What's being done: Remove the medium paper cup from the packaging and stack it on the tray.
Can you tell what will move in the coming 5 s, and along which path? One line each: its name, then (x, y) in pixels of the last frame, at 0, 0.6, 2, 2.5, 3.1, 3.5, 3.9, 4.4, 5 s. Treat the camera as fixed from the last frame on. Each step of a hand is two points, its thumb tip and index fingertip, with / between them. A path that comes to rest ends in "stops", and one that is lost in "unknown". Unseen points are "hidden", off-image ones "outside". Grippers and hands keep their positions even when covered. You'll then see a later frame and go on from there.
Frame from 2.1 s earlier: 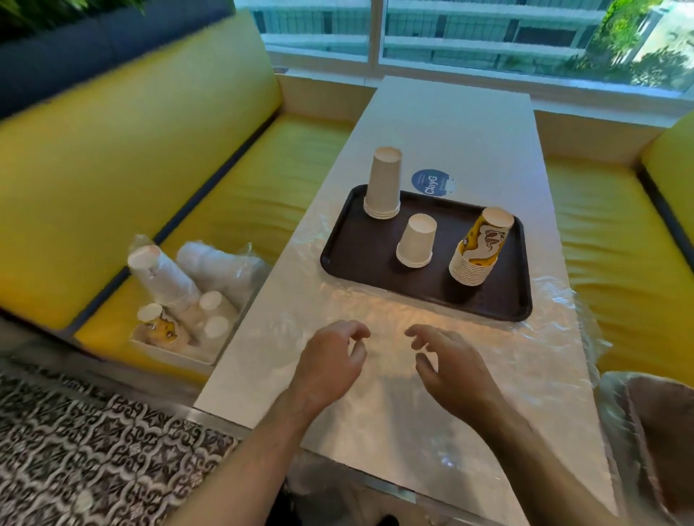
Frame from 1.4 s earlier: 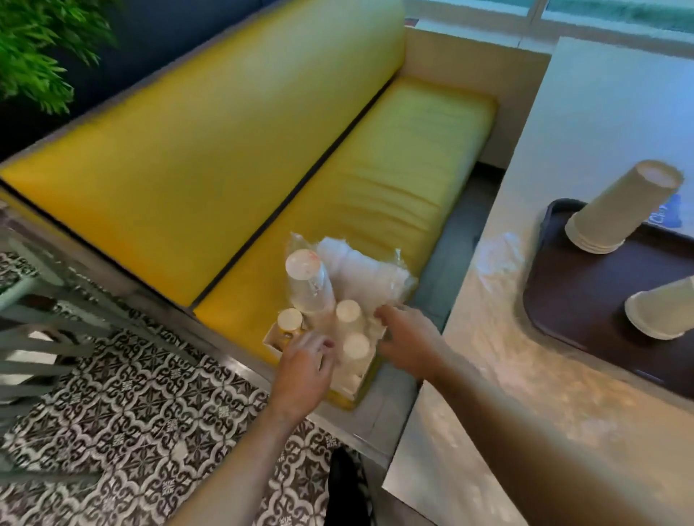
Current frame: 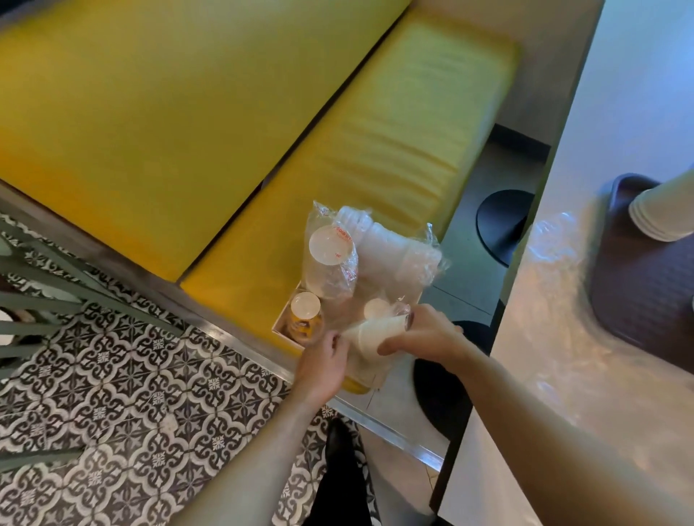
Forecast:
clear plastic cup sleeve: (377, 336) (437, 323) outside outside outside outside outside outside outside
nested white paper cups: (376, 336) (428, 318) outside outside outside outside outside outside outside
left hand: (347, 332)/(351, 340) (439, 291)/(416, 269) outside outside outside outside outside outside outside
right hand: (376, 349)/(392, 330) (444, 375)/(449, 319) outside outside outside outside outside outside outside

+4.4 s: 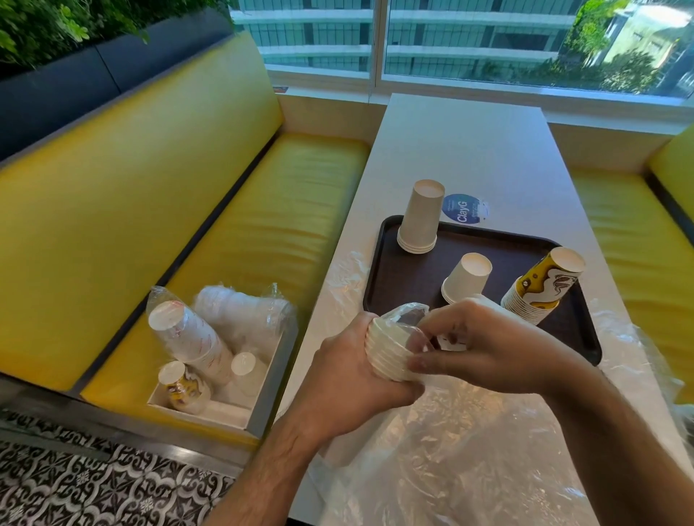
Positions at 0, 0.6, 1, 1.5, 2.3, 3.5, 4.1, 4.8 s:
clear plastic cup sleeve: (397, 341) (401, 338) (382, 326) (394, 309) (369, 296) (383, 293) (391, 286) (408, 310)
nested white paper cups: (390, 350) (393, 346) (373, 350) (390, 325) (365, 320) (391, 320) (384, 311) (386, 317)
white paper cup: hidden hidden (424, 302) (446, 289) (482, 246) (471, 262) stops
left hand: (421, 393)/(397, 334) (418, 387)/(388, 340) (401, 381)/(380, 326) (423, 357)/(395, 298) (399, 334)/(367, 289) (405, 274)/(378, 267) (428, 320)/(385, 279) (430, 346)/(400, 293)
right hand: (407, 359)/(401, 358) (402, 357)/(402, 360) (458, 301)/(436, 268) (426, 329)/(443, 268) (461, 269)/(497, 240) (380, 366)/(382, 307) (368, 378)/(372, 314) (417, 328)/(408, 325)

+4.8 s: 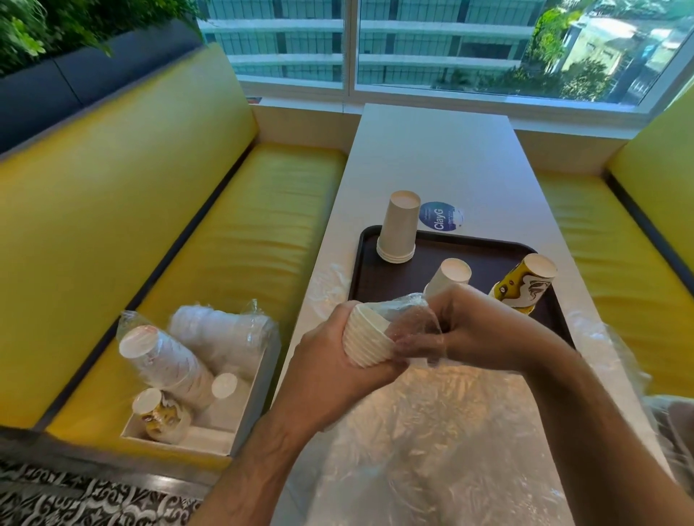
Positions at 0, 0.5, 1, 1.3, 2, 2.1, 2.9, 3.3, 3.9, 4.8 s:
clear plastic cup sleeve: (388, 329) (385, 328) (374, 318) (353, 313) (368, 299) (367, 300) (364, 306) (383, 318) (396, 329) (378, 325)
nested white paper cups: (367, 337) (364, 336) (347, 340) (341, 331) (352, 332) (350, 332) (346, 330) (367, 335) (379, 342) (371, 342)
short white paper cup stack: (451, 276) (451, 276) (451, 276) (451, 276) (451, 276) (451, 276) (428, 311) (426, 318) stops
white paper cup: hidden hidden (384, 298) (395, 289) (474, 242) (469, 248) (439, 292) (440, 289) (440, 289) hidden
left hand: (412, 365)/(380, 311) (402, 364)/(372, 316) (384, 357)/(355, 324) (385, 343)/(352, 305) (388, 359)/(352, 300) (385, 362)/(349, 303) (373, 360)/(348, 305) (395, 371)/(368, 318) (402, 381)/(384, 328) (400, 374)/(379, 308)
right hand: (398, 347)/(389, 344) (380, 343)/(384, 348) (413, 297)/(405, 294) (425, 308)/(414, 253) (446, 270)/(486, 239) (445, 273)/(483, 243) (421, 322)/(451, 292) (455, 283)/(450, 273) (401, 347)/(391, 338) (404, 336)/(413, 278)

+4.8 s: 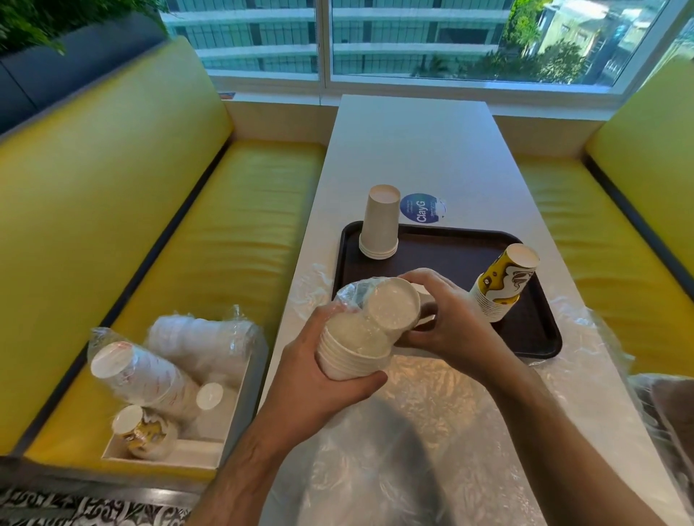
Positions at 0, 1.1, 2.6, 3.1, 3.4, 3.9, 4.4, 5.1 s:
clear plastic cup sleeve: (358, 331) (341, 311) (342, 342) (335, 335) (336, 335) (327, 306) (324, 312) (351, 329)
nested white paper cups: (351, 349) (322, 337) (323, 359) (325, 352) (322, 350) (309, 341) (305, 344) (327, 352)
white paper cup: (395, 306) (420, 293) (418, 278) (418, 278) (418, 278) (418, 278) hidden hidden
white paper cup: hidden hidden (340, 328) (366, 312) (375, 317) (439, 252) (419, 293) (423, 283)
left hand: (383, 380)/(357, 313) (353, 362)/(317, 300) (352, 387)/(325, 331) (354, 378)/(323, 327) (358, 378)/(325, 329) (344, 357)/(310, 322) (342, 361)/(305, 321) (356, 379)/(323, 328)
right hand: (386, 339)/(393, 278) (407, 320)/(430, 286) (361, 330)/(361, 336) (377, 341)/(370, 287) (372, 349)/(377, 283) (416, 280)/(454, 240) (407, 320)/(432, 285) (400, 313)/(382, 313)

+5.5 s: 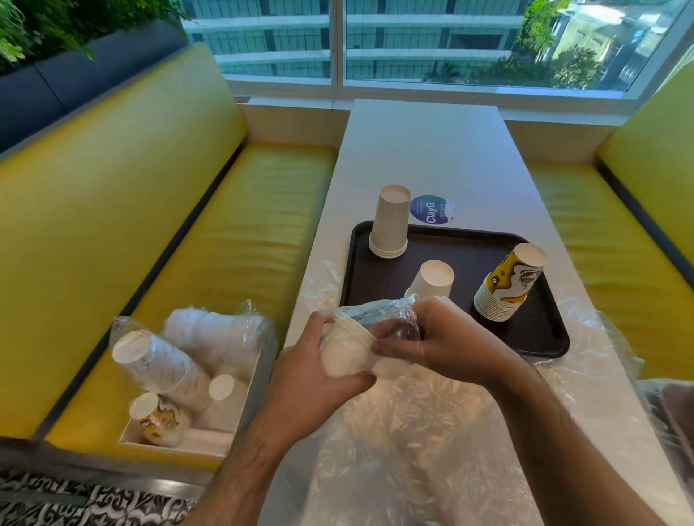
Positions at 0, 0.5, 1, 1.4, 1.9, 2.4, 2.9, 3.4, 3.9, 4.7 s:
clear plastic cup sleeve: (367, 336) (364, 325) (367, 325) (353, 308) (341, 301) (343, 306) (358, 319) (353, 319) (339, 298) (322, 322)
nested white paper cups: (346, 347) (345, 346) (355, 341) (336, 331) (319, 329) (324, 332) (346, 327) (356, 307) (405, 272) (432, 283)
white paper cup: hidden (373, 314) (395, 302) (432, 264) (432, 287) (430, 286) (430, 267) (430, 267) (430, 267) hidden
left hand: (374, 380)/(348, 325) (375, 372)/(345, 314) (384, 368)/(347, 305) (366, 360)/(331, 299) (348, 350)/(315, 299) (354, 357)/(322, 308) (365, 361)/(347, 309) (353, 352)/(341, 315) (323, 308)/(344, 312) (295, 303)/(336, 303)
right hand: (377, 346)/(364, 336) (395, 315)/(383, 306) (399, 331)/(383, 274) (416, 293)/(446, 241) (418, 311)/(443, 277) (413, 310)/(451, 270) (374, 315)/(364, 309) (388, 310)/(372, 274) (404, 305)/(418, 247) (418, 304)/(448, 272)

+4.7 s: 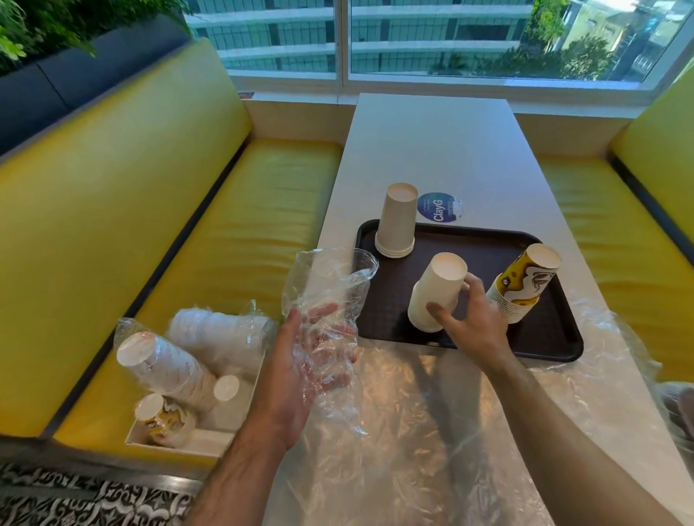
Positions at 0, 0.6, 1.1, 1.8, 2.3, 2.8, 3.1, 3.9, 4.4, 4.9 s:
clear plastic cup sleeve: (327, 325) (363, 305) (400, 306) (459, 357) (476, 399) (552, 451) (552, 451) (545, 463) (548, 466) (554, 472)
left hand: (300, 308)/(342, 308) (328, 312)/(358, 307) (359, 344)/(352, 311) (436, 457)/(437, 388) (439, 409)/(446, 373) (507, 491)/(495, 402) (557, 488)/(541, 378) (528, 469)/(510, 375) (526, 423)/(514, 386) (515, 420)/(505, 375)
right hand: (426, 306)/(457, 273) (408, 266)/(403, 278) (472, 309)/(471, 275) (518, 431)/(511, 332) outside/(525, 390) outside/(609, 450) outside/(644, 439) (571, 499)/(568, 438) (567, 430)/(567, 385) (566, 418)/(558, 376)

